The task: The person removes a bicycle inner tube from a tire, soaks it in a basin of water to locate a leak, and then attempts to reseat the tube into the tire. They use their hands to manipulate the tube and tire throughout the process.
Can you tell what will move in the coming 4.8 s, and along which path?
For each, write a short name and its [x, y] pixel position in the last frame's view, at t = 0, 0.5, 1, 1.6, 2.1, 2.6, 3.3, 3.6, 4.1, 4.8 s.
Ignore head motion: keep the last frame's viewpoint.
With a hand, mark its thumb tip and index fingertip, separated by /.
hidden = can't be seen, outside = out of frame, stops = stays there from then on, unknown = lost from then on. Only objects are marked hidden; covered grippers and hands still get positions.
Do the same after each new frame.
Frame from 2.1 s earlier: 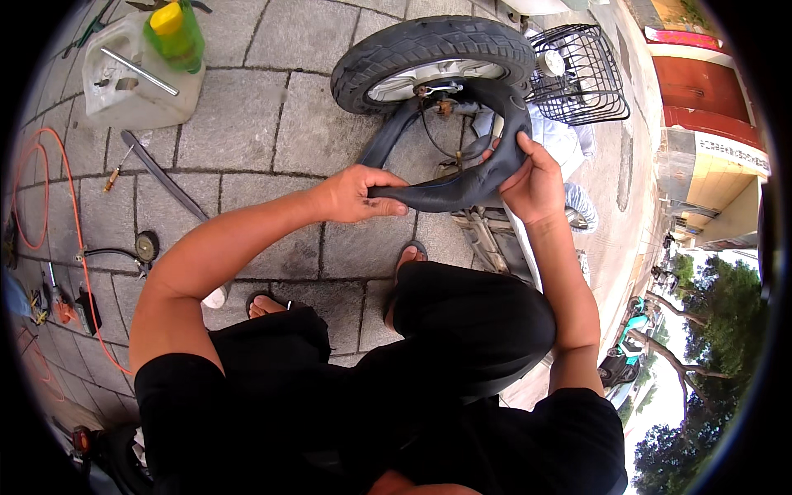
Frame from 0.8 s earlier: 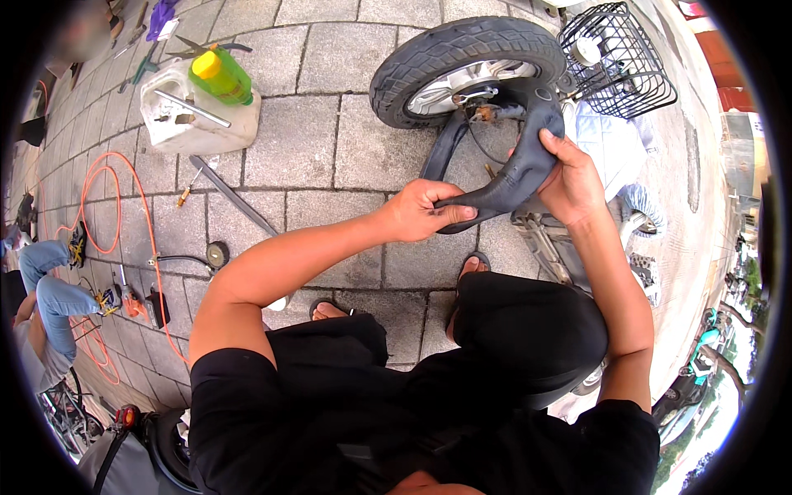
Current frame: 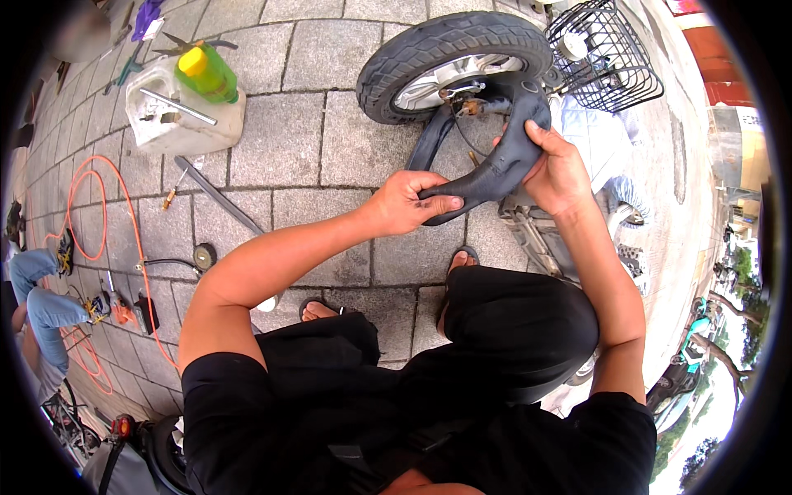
black rubber inner tube: [497, 163] [503, 166] [468, 142] [464, 141] [492, 169] stops
black treaded tire on silver wheel: [453, 66] [453, 66] [453, 66] [453, 66] [452, 61] [439, 60] [446, 62] [454, 69] [476, 73] [434, 92]
left hand: [459, 207]/[455, 201] [462, 207]/[460, 203] [435, 163]/[447, 190] [434, 172]/[439, 187] [420, 100]/[376, 41] [426, 80]/[405, 57] [428, 93]/[402, 62] [423, 116]/[391, 59] [422, 131]/[400, 70] [415, 125]/[399, 69]
right hand: [532, 121]/[516, 120] [536, 124]/[519, 122] [490, 155]/[470, 143] [468, 164]/[455, 158] [576, 152]/[587, 141] [455, 55]/[453, 25] [474, 60]/[463, 29] [491, 65]/[500, 21] [492, 60]/[474, 57] [484, 69]/[448, 59]

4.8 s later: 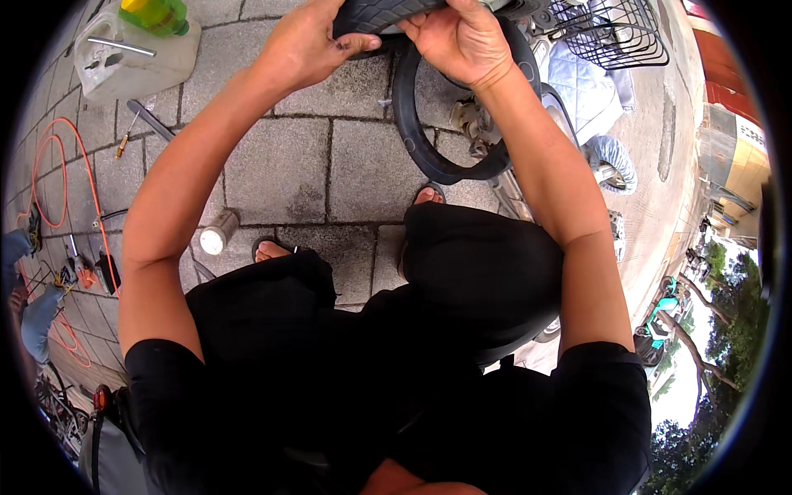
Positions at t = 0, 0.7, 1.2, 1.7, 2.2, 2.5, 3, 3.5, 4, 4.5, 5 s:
black treaded tire on silver wheel: [402, 15] outside outside outside outside outside outside outside outside outside outside
left hand: [374, 45]/outside [352, 13]/outside [346, 13]/outside outside outside outside outside outside [298, 9]/outside outside outside
right hand: outside [380, 36]/[364, 8] [363, 39]/[353, 23] [329, 53]/[357, 40] [333, 56]/[368, 45] [327, 52]/[367, 40] [324, 70]/[356, 41] [309, 28]/[350, 19] [316, 63]/[346, 40] [304, 38]/[345, 36] [353, 82]/[366, 66]

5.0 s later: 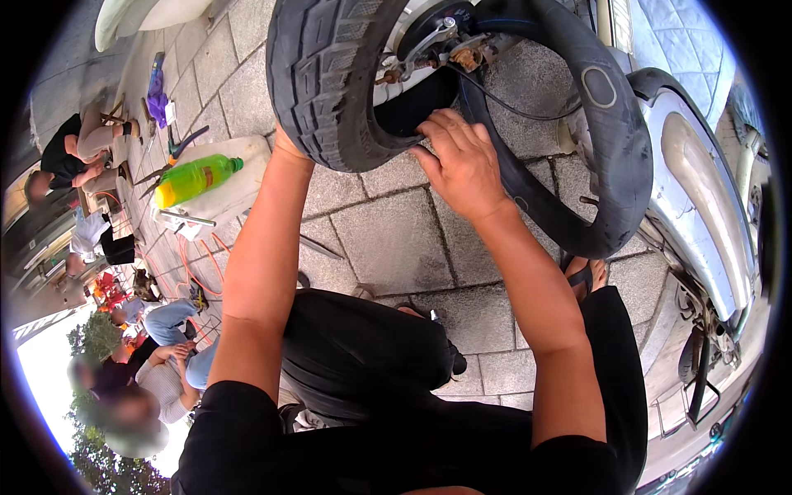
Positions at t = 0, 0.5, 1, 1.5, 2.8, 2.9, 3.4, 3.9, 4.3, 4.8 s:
black treaded tire on silver wheel: [353, 68] [344, 57] [363, 53] [351, 64] [334, 66] [312, 66] [328, 44] [330, 43] [310, 52] [328, 52]
left hand: [341, 74]/[344, 62] [324, 80]/[334, 97] [352, 84]/[355, 67] [313, 52]/[341, 27] [312, 60]/[344, 88] [314, 60]/[343, 84] [306, 68]/[330, 91] [300, 66]/[334, 88] [309, 73]/[329, 84] [332, 61]/[347, 76]
right hand: [422, 149]/[426, 126] [412, 156]/[424, 128] [380, 146]/[400, 116] [404, 154]/[407, 129] [354, 163]/[378, 136] [346, 172]/[367, 137] [420, 155]/[421, 130] [401, 161]/[412, 127] [341, 153]/[372, 118] [310, 159]/[357, 116]

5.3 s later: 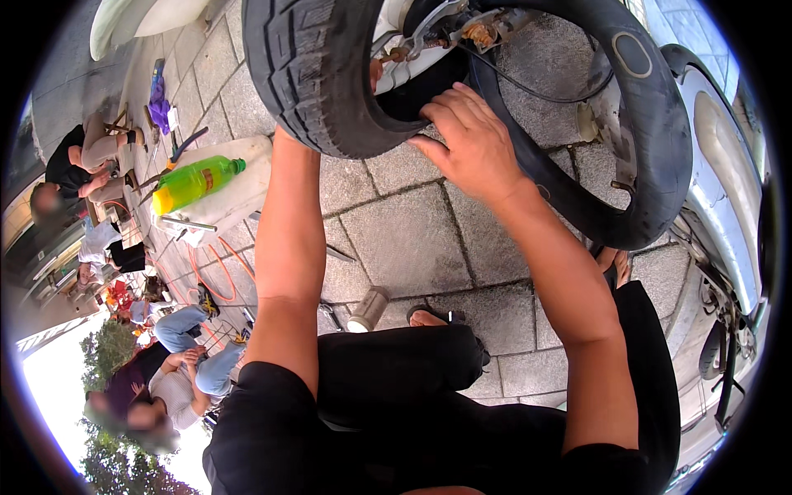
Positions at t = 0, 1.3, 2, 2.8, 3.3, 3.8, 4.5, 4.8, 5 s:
black rubber inner tube: [594, 118] [594, 118] [594, 118] [594, 118] [594, 118] [594, 118] [577, 103] [541, 139] [513, 118]
black treaded tire on silver wheel: [346, 64] outside outside [344, 6] [334, 27] [343, 30] [401, 42] outside outside
left hand: [303, 50]/[332, 53] [266, 78]/[274, 15] [339, 40]/[303, 1] [352, 63]/[328, 19] [344, 84]/[331, 60] [330, 74]/[329, 39] [335, 70]/[333, 37] [338, 69]/[334, 40] [340, 64]/[333, 35]
right hand: [420, 139]/[429, 106] [411, 126]/[408, 97] unknown

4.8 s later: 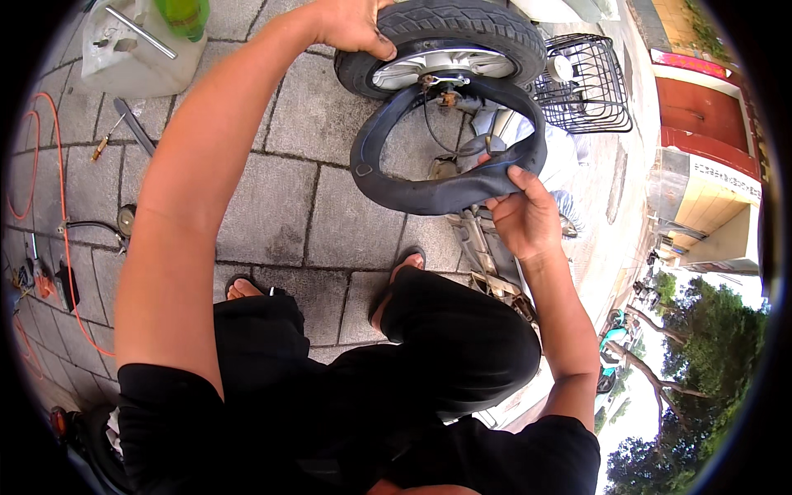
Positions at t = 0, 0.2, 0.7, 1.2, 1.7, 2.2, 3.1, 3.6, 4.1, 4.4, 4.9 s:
black rubber inner tube: [448, 158] [435, 144] [423, 111] [426, 112] [417, 100] [411, 96] [414, 99] [412, 94] [422, 101] [423, 127] [424, 123]
right hand: [513, 170]/[494, 154] [478, 127]/[467, 114] [454, 81]/[466, 72] [450, 78]/[459, 69] [439, 65]/[439, 72] [431, 61]/[433, 70] [440, 62]/[445, 57] [439, 62]/[442, 58] [456, 80]/[454, 89] [454, 101]/[444, 93] [464, 81]/[470, 89]

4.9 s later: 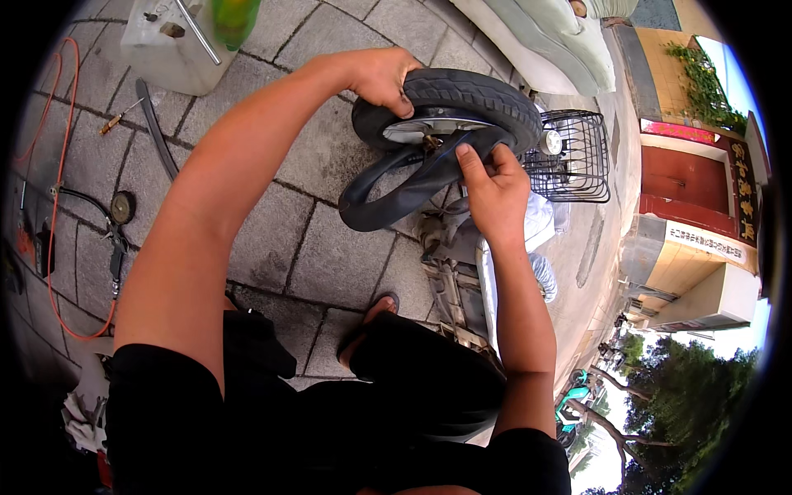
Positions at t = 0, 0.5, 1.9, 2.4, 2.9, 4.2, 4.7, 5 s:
black rubber inner tube: [421, 179] [422, 161] [411, 189] [408, 147] [391, 126] [389, 144] [394, 151] [399, 135]
right hand: [466, 149]/[469, 156] [475, 140]/[503, 124] [459, 222]/[449, 188] [473, 166]/[462, 127] [470, 139]/[454, 110] [446, 160]/[437, 124] [454, 159]/[442, 120] [465, 163]/[455, 119]

